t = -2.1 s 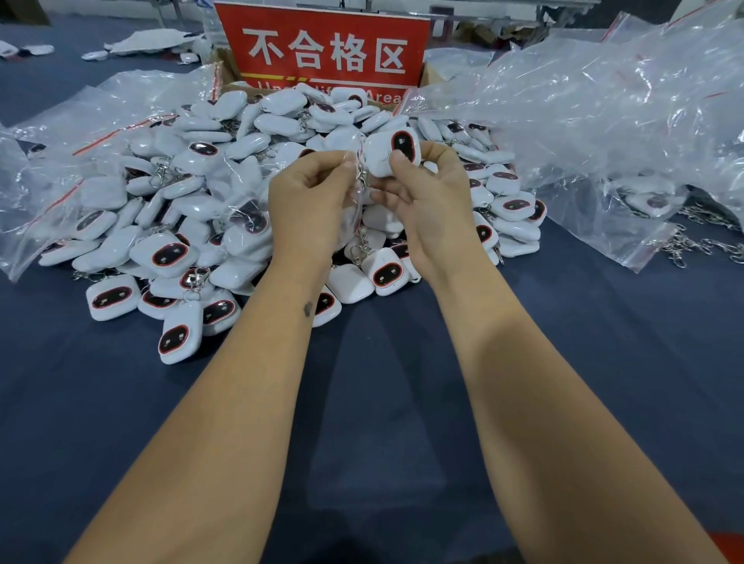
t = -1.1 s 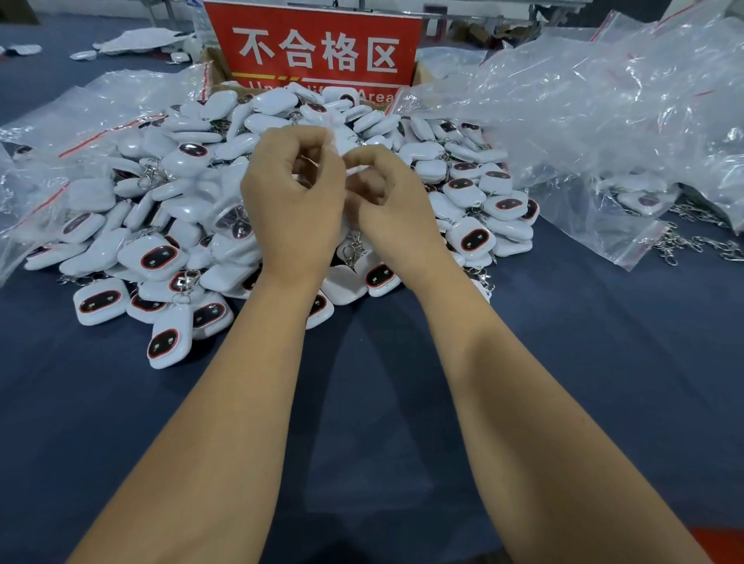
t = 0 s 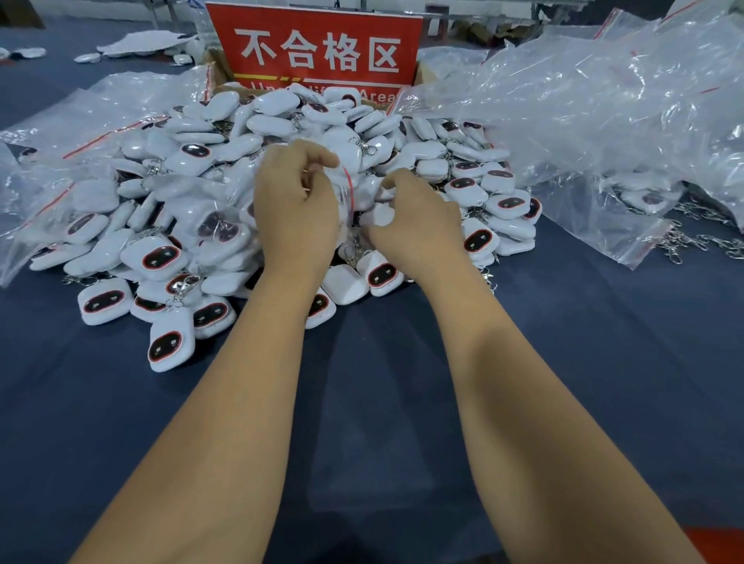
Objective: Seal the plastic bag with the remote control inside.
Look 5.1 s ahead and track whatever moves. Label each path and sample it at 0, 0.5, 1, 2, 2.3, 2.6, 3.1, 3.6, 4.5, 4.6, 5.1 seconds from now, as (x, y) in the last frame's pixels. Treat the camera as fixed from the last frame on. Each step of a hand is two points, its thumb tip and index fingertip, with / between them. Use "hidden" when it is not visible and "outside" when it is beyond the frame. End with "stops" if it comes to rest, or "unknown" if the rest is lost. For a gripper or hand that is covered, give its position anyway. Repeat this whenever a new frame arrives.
clear zip bag with red seal strip: (343, 198) (348, 215) (354, 228) (359, 237) (359, 236) (358, 236) (357, 237) (357, 239) (350, 215) stops
white keychain remote control: (379, 215) (392, 176) (372, 163) (361, 174) (364, 174) (363, 174) (362, 175) (361, 173) (364, 160) (361, 156) (358, 173)
left hand: (307, 179)/(335, 162) (326, 183)/(350, 165) (350, 173)/(354, 179) (341, 171)/(349, 177) (350, 171)/(352, 179) (350, 173)/(355, 179) (352, 176)/(353, 184) (350, 172)/(351, 190) (323, 163)/(332, 135) (325, 157)/(333, 133) (326, 150)/(336, 131)
right hand: (367, 216)/(383, 185) (384, 189)/(379, 169) (386, 186)/(377, 167) (359, 203)/(360, 173) (361, 198)/(357, 171) (367, 181)/(357, 171) (366, 182)/(355, 172) (362, 181)/(354, 175) (364, 169)/(379, 157) (362, 165)/(375, 159) (341, 174)/(334, 171)

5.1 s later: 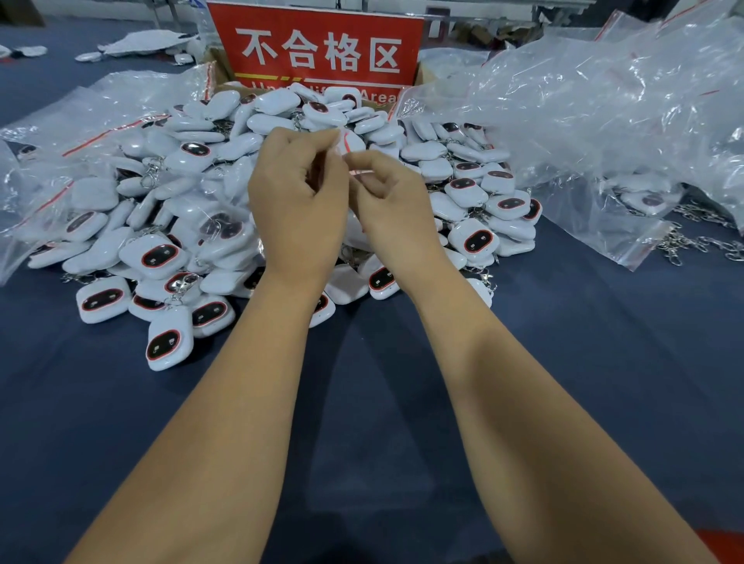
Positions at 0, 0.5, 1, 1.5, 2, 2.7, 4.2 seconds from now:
clear zip bag with red seal strip: (352, 215) (351, 217) (333, 194) (356, 235) (358, 246) stops
white keychain remote control: (363, 229) (362, 225) (362, 222) (383, 176) (377, 168) (361, 169) (363, 176)
left hand: (326, 149)/(337, 130) (321, 156)/(330, 141) (288, 165)/(310, 133) (336, 184)/(365, 180) (378, 182)/(367, 168) (356, 167)/(353, 156) (353, 176)/(357, 176)
right hand: (341, 173)/(334, 171) (368, 204)/(337, 187) (347, 238)/(347, 204) (374, 176)/(383, 163) (386, 144)/(388, 160) (362, 185)/(381, 169) (369, 186)/(355, 173)

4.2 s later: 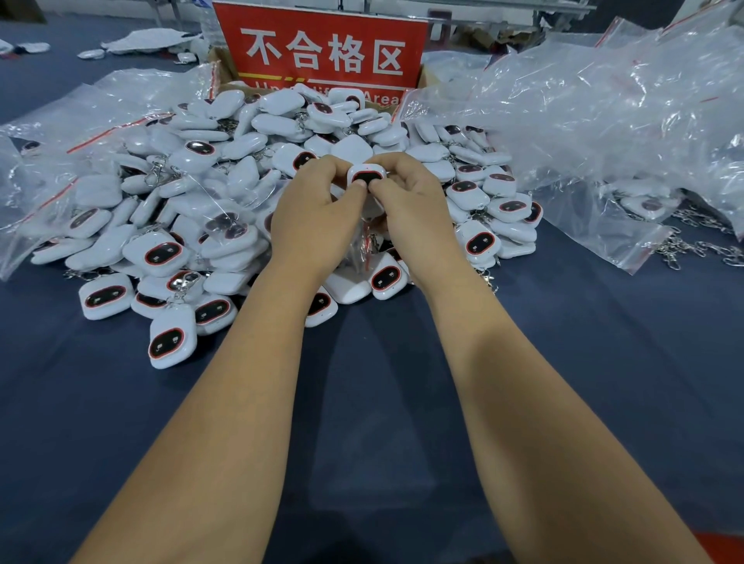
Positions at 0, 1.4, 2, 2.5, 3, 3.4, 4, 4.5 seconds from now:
clear zip bag with red seal strip: (362, 242) (344, 219) (341, 189) (360, 190) (312, 179) (226, 95) (323, 203) (326, 208)
white keychain remote control: (366, 178) (345, 172) hidden hidden hidden hidden hidden hidden
white keychain remote control: hidden hidden hidden hidden hidden hidden (343, 205) (359, 157)
left hand: (356, 178)/(360, 177) (326, 147)/(332, 134) (312, 137)/(321, 125) (334, 157)/(338, 145) (287, 104)/(291, 111) (177, 32)/outside (292, 178)/(322, 169) (326, 166)/(342, 177)
right hand: (372, 188)/(358, 175) (344, 185)/(345, 171) (348, 191)/(346, 194) (384, 171)/(378, 179) (323, 157)/(317, 160) (226, 112)/(217, 117) (343, 224)/(326, 183) (358, 167)/(361, 147)

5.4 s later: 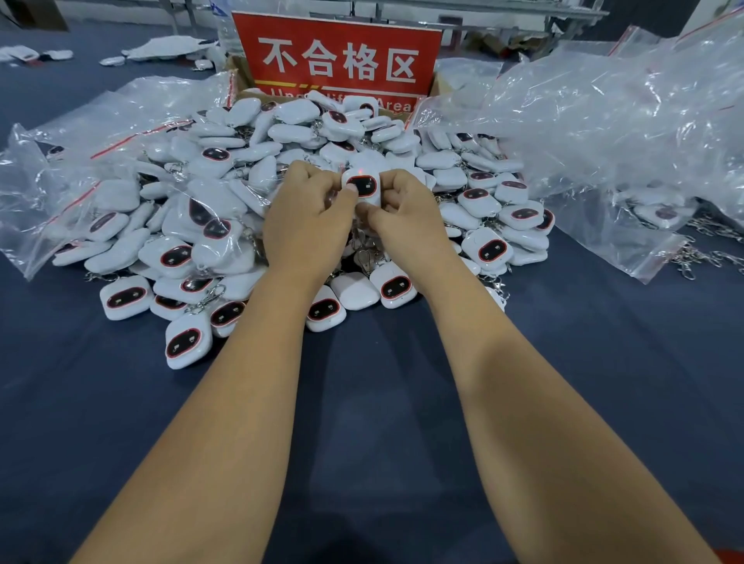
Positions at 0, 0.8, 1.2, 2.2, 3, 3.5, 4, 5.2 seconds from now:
clear zip bag with red seal strip: (352, 235) (356, 237) (357, 238) (342, 211) (350, 222) (334, 205) (339, 209) (359, 242)
white keychain remote control: (362, 187) (362, 189) (361, 187) (374, 157) (356, 161) (329, 191) (336, 195) hidden
white keychain remote control: hidden hidden hidden hidden hidden hidden (362, 221) (367, 182)
left hand: (348, 183)/(348, 192) (351, 185)/(350, 194) (352, 186)/(353, 190) (321, 164)/(317, 132) (320, 157)/(337, 141) (299, 181)/(325, 156) (307, 189)/(335, 163) (351, 179)/(365, 180)
right hand: (358, 209)/(361, 191) (372, 199)/(357, 192) (371, 199)/(355, 189) (373, 169)/(379, 154) (350, 178)/(345, 151) (400, 217)/(361, 198) (338, 236)/(341, 202) (360, 207)/(358, 180)

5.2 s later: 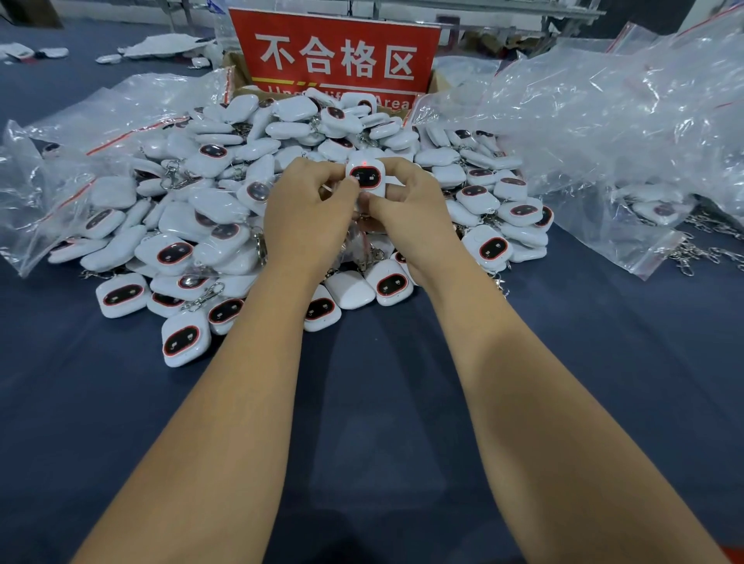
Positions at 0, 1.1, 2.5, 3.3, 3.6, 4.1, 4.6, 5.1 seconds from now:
clear zip bag with red seal strip: (358, 238) (358, 237) (359, 238) (357, 239) (358, 240) (358, 241) (357, 237) (346, 223)
white keychain remote control: (366, 178) (367, 178) (367, 176) (365, 173) (366, 173) (366, 174) (362, 173) (395, 139)
left hand: (350, 175)/(364, 176) (362, 175)/(364, 182) (357, 178)/(355, 186) (357, 170)/(362, 176) (359, 169)/(364, 180) (361, 172)/(363, 181) (355, 167)/(354, 181) (336, 170)/(320, 130)
right hand: (359, 203)/(357, 177) (367, 191)/(356, 180) (366, 190)/(355, 170) (371, 178)/(355, 165) (371, 182)/(353, 167) (374, 186)/(357, 166) (370, 189)/(350, 167) (395, 151)/(387, 132)

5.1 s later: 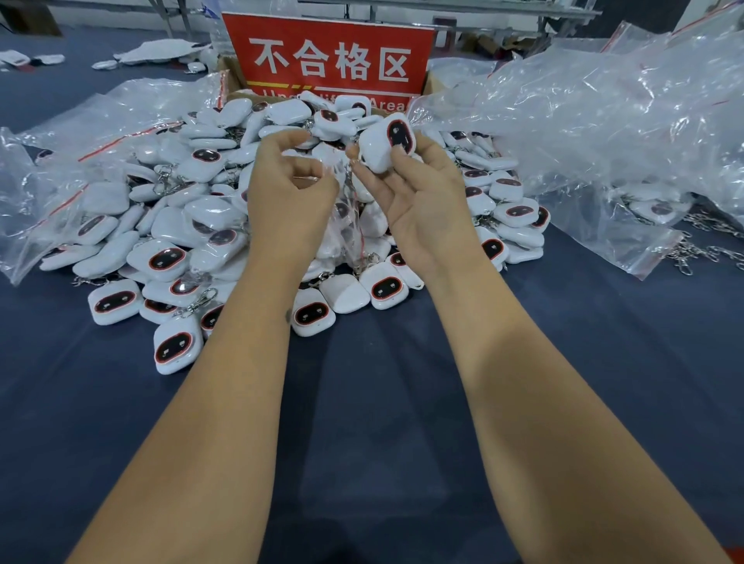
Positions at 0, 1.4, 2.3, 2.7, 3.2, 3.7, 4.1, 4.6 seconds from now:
clear zip bag with red seal strip: (339, 227) (349, 230) (352, 233) (351, 234) (350, 234) (349, 240) stops
white keychain remote control: hidden (398, 184) (396, 186) (385, 158) (374, 152) (356, 175) stops
left hand: (329, 173)/(312, 134) (329, 189)/(347, 176) (323, 205)/(362, 197) (332, 197)/(356, 183) (318, 199)/(349, 174) (345, 185)/(345, 214) (347, 186)/(350, 209) (348, 181)/(355, 202)
right hand: (387, 153)/(379, 135) (406, 194)/(386, 167) (405, 147)/(409, 191) (376, 172)/(389, 154) (374, 167)/(376, 170) (353, 192)/(354, 189) (362, 189)/(353, 176) (360, 185)/(350, 179)

